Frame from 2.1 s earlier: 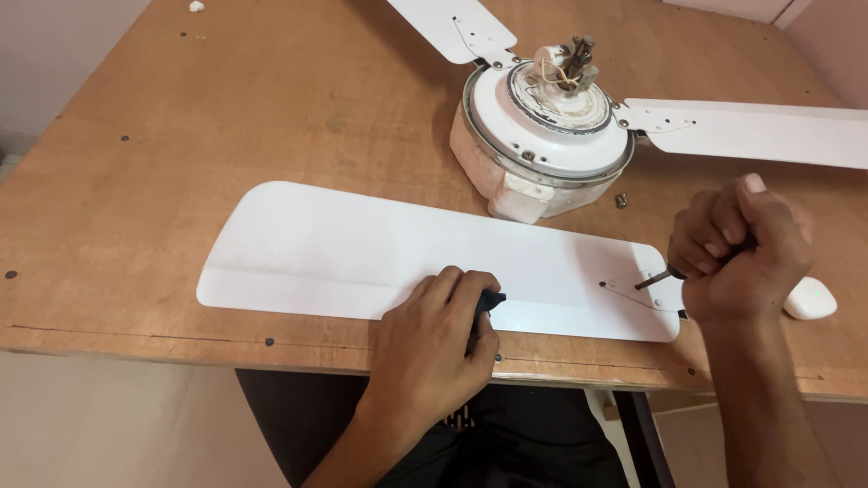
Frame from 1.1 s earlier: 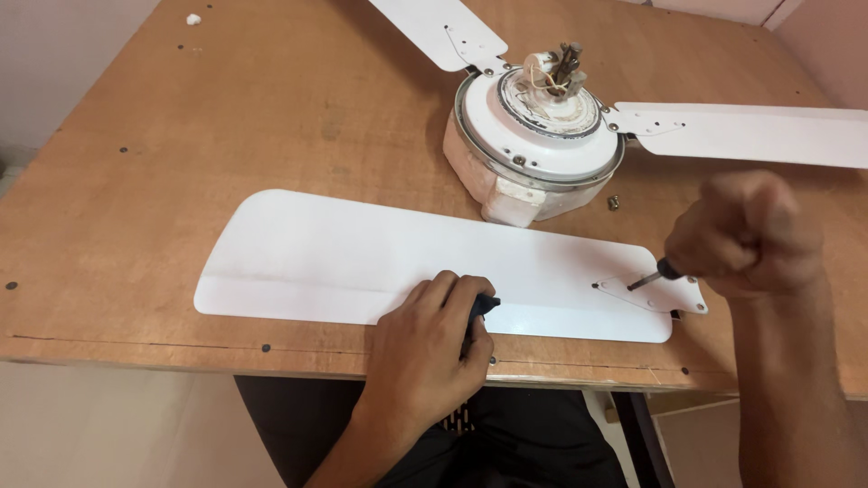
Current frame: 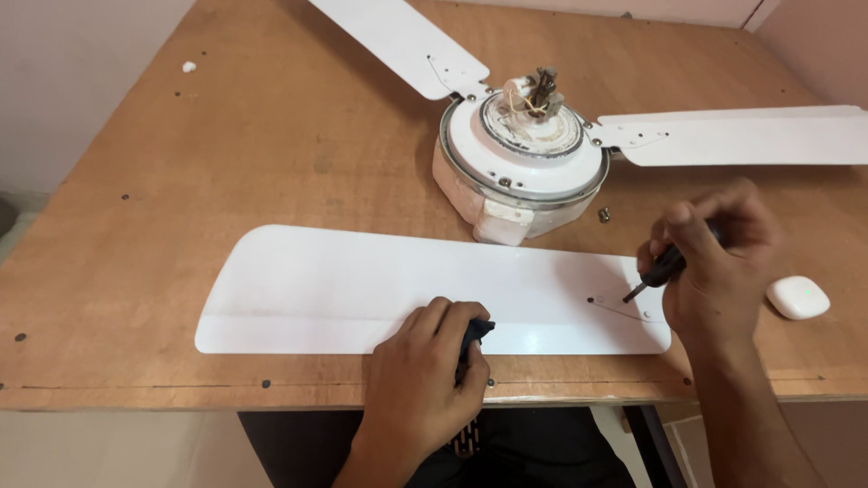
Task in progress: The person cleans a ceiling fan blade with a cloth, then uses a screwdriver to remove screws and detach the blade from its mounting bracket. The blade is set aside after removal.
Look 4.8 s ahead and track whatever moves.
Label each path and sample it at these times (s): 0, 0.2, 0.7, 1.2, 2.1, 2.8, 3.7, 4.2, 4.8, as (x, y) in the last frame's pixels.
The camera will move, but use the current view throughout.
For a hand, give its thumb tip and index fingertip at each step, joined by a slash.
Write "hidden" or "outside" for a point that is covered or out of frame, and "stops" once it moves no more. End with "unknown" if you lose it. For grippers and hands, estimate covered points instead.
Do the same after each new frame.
black-handled screwdriver: (665, 266) (684, 271) (689, 263) (698, 270) (690, 251) (678, 256) (676, 252) (698, 258) (698, 259)
right hand: (678, 197)/(693, 223) (735, 225)/(714, 252) (763, 230)/(722, 236) (778, 240)/(730, 225) (666, 251)/(733, 211) (674, 244)/(696, 204) (657, 260)/(689, 200) (688, 247)/(743, 223) (684, 236)/(753, 216)

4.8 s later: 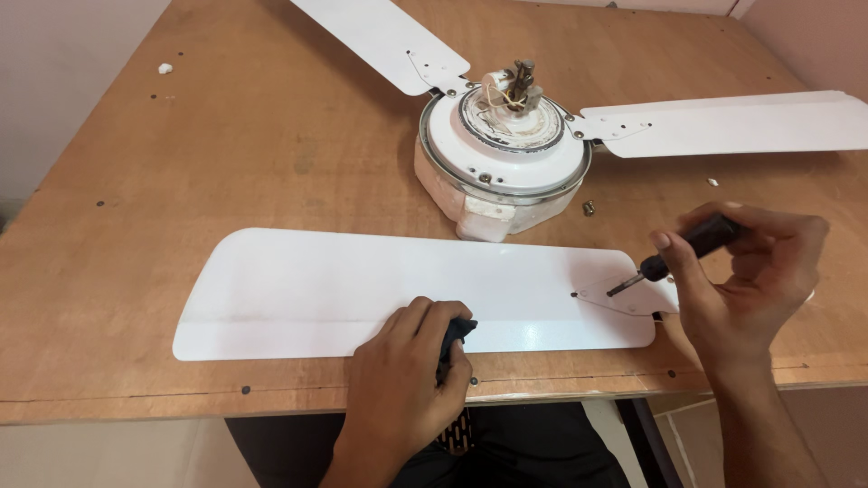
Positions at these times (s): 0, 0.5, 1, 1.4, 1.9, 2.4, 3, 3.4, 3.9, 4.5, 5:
black-handled screwdriver: (677, 252) (666, 249) (669, 249) (674, 252) (670, 248) (760, 255) (666, 283) (694, 269) (694, 307) (697, 316) (706, 310)
dark cloth: (457, 332) (457, 332) (456, 330) (455, 331) (454, 331) (455, 330) (454, 329) (466, 335) (467, 335) (482, 353) (489, 371)
small screw: (609, 294) (609, 294) (609, 294) (609, 294) (609, 294) (609, 294) (619, 279) hidden hidden hidden hidden
left hand: (456, 348)/(459, 321) (456, 347)/(460, 321) (456, 348)/(459, 322) (454, 349)/(456, 322) (452, 349)/(457, 320) (455, 350)/(457, 321) (451, 351)/(456, 322) (494, 378)/(466, 324) (484, 355)/(465, 321) (481, 359)/(472, 322) (489, 346)/(469, 343)
right hand: (662, 230)/(729, 208) (663, 241)/(697, 214) (688, 220)/(713, 211) (653, 243)/(697, 199) (664, 244)/(698, 196) (688, 246)/(697, 205) (636, 290)/(630, 273) (672, 270)/(664, 254) (647, 333)/(633, 273) (658, 339)/(649, 284) (658, 336)/(657, 283)

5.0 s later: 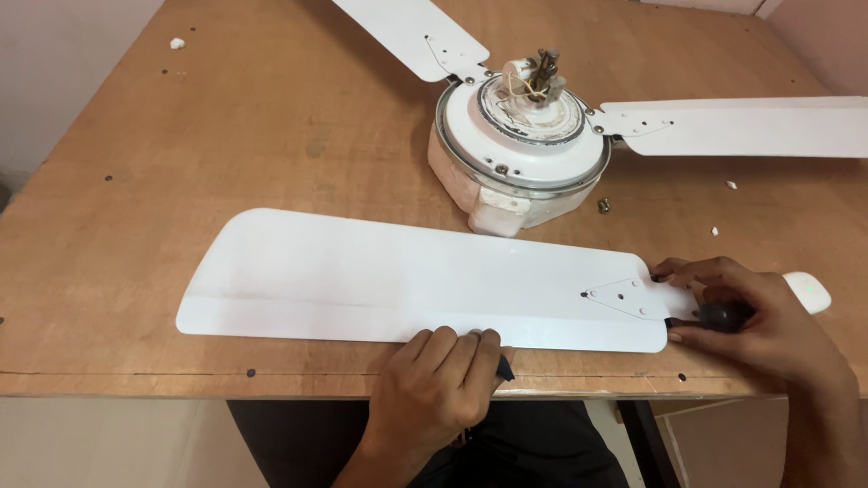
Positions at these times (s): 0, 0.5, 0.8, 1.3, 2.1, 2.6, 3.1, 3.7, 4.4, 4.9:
black-handled screwdriver: (723, 314) (746, 313) (797, 285) (655, 253) (625, 242) (635, 250) (635, 269) (632, 258) (618, 272) (625, 259)
dark cloth: (502, 367) (500, 361) (492, 349) (496, 351) (497, 350) (498, 347) (498, 348) (496, 348) (499, 352) (495, 346)
left hand: (503, 341)/(482, 338) (506, 378)/(490, 333) (500, 367)/(485, 326) (499, 364)/(487, 327) (495, 365)/(485, 332) (498, 362)/(486, 333) (495, 361)/(486, 333) (495, 359)/(487, 329) (497, 363)/(490, 332) (494, 354)/(488, 328)
right hand: (671, 339)/(674, 285) (695, 334)/(701, 282) outside/(796, 300) (707, 195)/(682, 257) (641, 191)/(644, 245) (658, 197)/(666, 246) (664, 235)/(668, 260) (669, 197)/(655, 202) (613, 220)/(616, 213) (655, 196)/(651, 194)

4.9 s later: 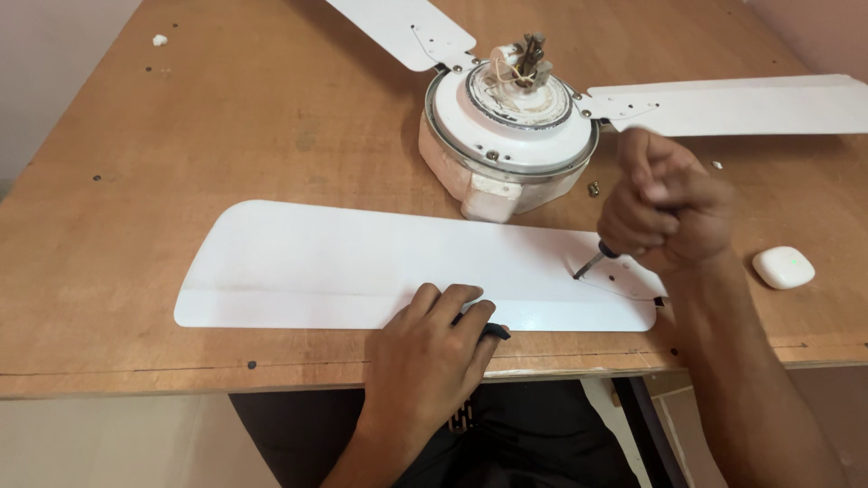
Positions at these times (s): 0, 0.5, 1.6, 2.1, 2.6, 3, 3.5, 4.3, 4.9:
right hand: (647, 175)/(643, 174) (654, 171)/(651, 164) (658, 166)/(663, 174) (637, 159)/(632, 207) (660, 181)/(673, 217) (679, 176)/(661, 212) (658, 156)/(646, 189) (604, 231)/(629, 212) (589, 229)/(608, 195)

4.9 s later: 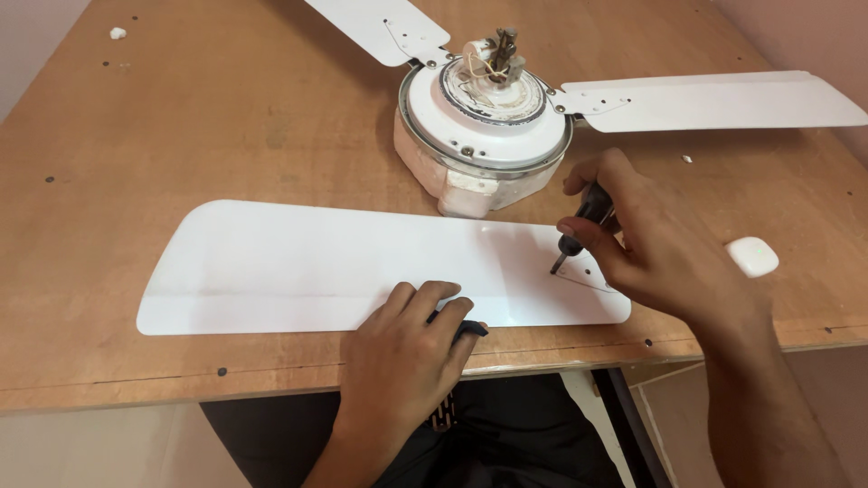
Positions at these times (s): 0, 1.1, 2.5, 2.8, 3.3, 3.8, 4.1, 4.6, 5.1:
black-handled screwdriver: (583, 224) (594, 222) (602, 233) (608, 234) (598, 240) (617, 246) (624, 252) (626, 264) (618, 253)
right hand: (562, 224)/(580, 189) (555, 210)/(606, 176) (592, 229)/(601, 181) (580, 228)/(610, 167) (566, 240)/(600, 173) (611, 231)/(629, 175) (613, 236)/(649, 181) (612, 242)/(654, 207) (631, 240)/(646, 193)

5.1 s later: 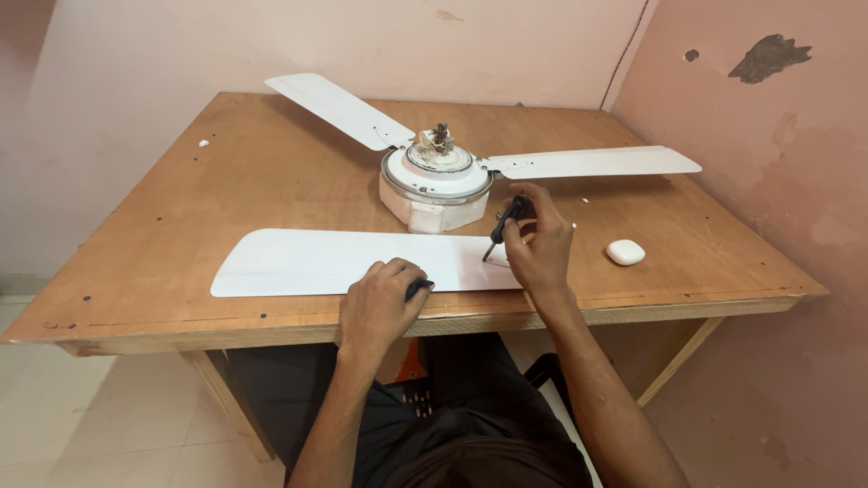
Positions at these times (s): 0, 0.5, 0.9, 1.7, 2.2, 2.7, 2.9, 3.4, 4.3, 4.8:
black-handled screwdriver: (505, 225) (496, 218) (502, 209) (496, 213) (508, 214) (506, 215) (496, 208) (529, 205) (582, 255) (569, 267)
right hand: (512, 217)/(511, 187) (497, 213)/(494, 181) (495, 206)/(511, 177) (496, 212)/(502, 185) (505, 211)/(516, 189) (495, 208)/(509, 184) (499, 209)/(512, 167) (497, 211)/(503, 195) (561, 258)/(568, 251) (540, 270)/(540, 246)

